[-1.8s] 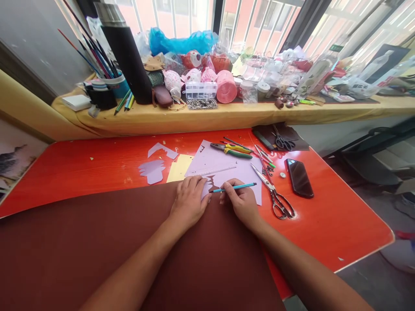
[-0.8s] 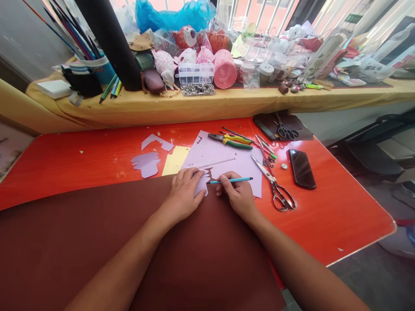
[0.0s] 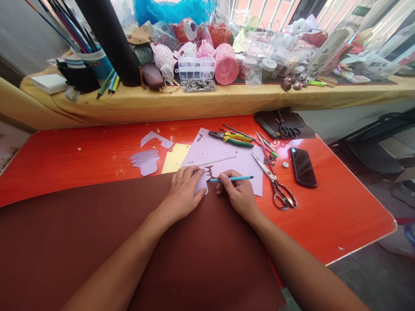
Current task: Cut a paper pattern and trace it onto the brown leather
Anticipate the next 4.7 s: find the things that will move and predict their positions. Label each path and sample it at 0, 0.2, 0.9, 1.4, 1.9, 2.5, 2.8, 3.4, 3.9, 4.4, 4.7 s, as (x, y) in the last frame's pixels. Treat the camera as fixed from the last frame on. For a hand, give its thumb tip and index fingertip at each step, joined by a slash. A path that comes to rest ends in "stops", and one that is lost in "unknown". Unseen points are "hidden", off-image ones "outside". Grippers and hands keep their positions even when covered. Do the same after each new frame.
blue pen: (231, 179) (231, 179) (231, 180) (232, 180) (232, 180) (231, 180) (232, 181) (232, 181) (232, 181) (234, 181) (238, 183)
right hand: (220, 173)/(218, 181) (220, 173)/(218, 181) (220, 173)/(219, 183) (221, 173)/(219, 183) (221, 173)/(219, 184) (220, 174)/(219, 185) (220, 175)/(220, 185) (220, 175)/(220, 186) (220, 175)/(221, 187) (224, 173)/(222, 184) (226, 177)/(224, 188)

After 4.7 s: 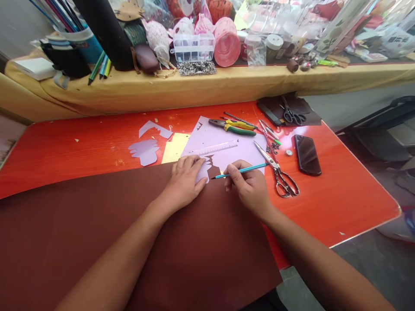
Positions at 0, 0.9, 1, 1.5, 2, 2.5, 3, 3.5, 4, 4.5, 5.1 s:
blue pen: (240, 171) (236, 177) stops
right hand: (227, 164)/(225, 176) (225, 170)/(222, 180) stops

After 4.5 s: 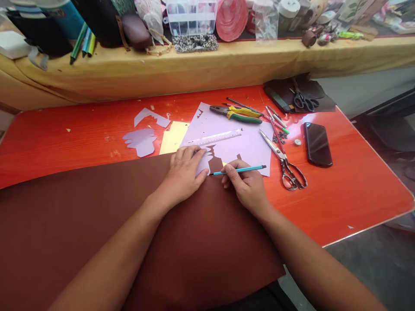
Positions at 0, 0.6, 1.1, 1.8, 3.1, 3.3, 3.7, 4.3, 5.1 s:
right hand: (225, 164)/(223, 175) (226, 163)/(224, 175) (226, 162)/(224, 173) (226, 162)/(224, 174) (226, 162)/(224, 175) (227, 162)/(224, 174) (227, 161)/(225, 173) (232, 161)/(228, 171) (234, 162)/(229, 172)

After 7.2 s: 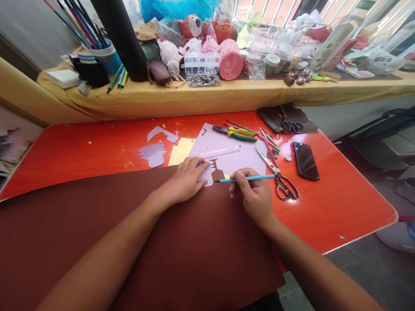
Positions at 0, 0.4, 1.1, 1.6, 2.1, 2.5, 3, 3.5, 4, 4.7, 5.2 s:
blue pen: (244, 179) (239, 182) (239, 182) (237, 182) (237, 182) (239, 182) (234, 187) stops
right hand: (236, 171)/(231, 181) (228, 176)/(226, 185) (229, 173)/(227, 184) (227, 174)/(225, 185) (227, 174)/(225, 185) (229, 173)/(226, 184) (223, 183)/(220, 190) (220, 183)/(217, 193) (219, 183)/(216, 191) (221, 181)/(219, 191) (222, 180)/(220, 190)

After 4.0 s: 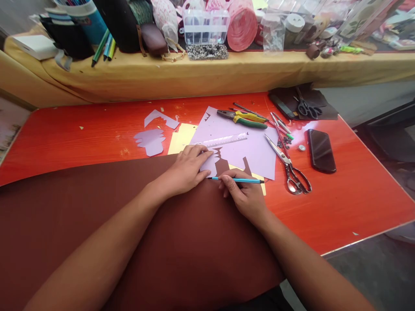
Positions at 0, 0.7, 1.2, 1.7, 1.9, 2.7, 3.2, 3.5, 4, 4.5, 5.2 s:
blue pen: (237, 180) (239, 179) (240, 178) (241, 178) (241, 177) (245, 176) stops
right hand: (223, 175)/(220, 183) (226, 173)/(223, 183) (227, 172)/(224, 182) (228, 172)/(225, 182) (229, 171)/(226, 182) (233, 169)/(229, 179) stops

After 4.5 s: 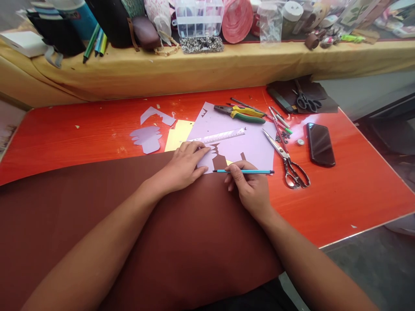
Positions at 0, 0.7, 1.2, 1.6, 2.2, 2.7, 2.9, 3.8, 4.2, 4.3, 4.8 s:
blue pen: (243, 171) (242, 172) (246, 173) (240, 173) (235, 174) stops
right hand: (230, 164)/(227, 173) (229, 163)/(226, 174) (232, 164)/(227, 175) (227, 164)/(222, 175) (224, 166)/(220, 177) (221, 166)/(219, 178) (221, 166)/(219, 177) (220, 167)/(218, 178) stops

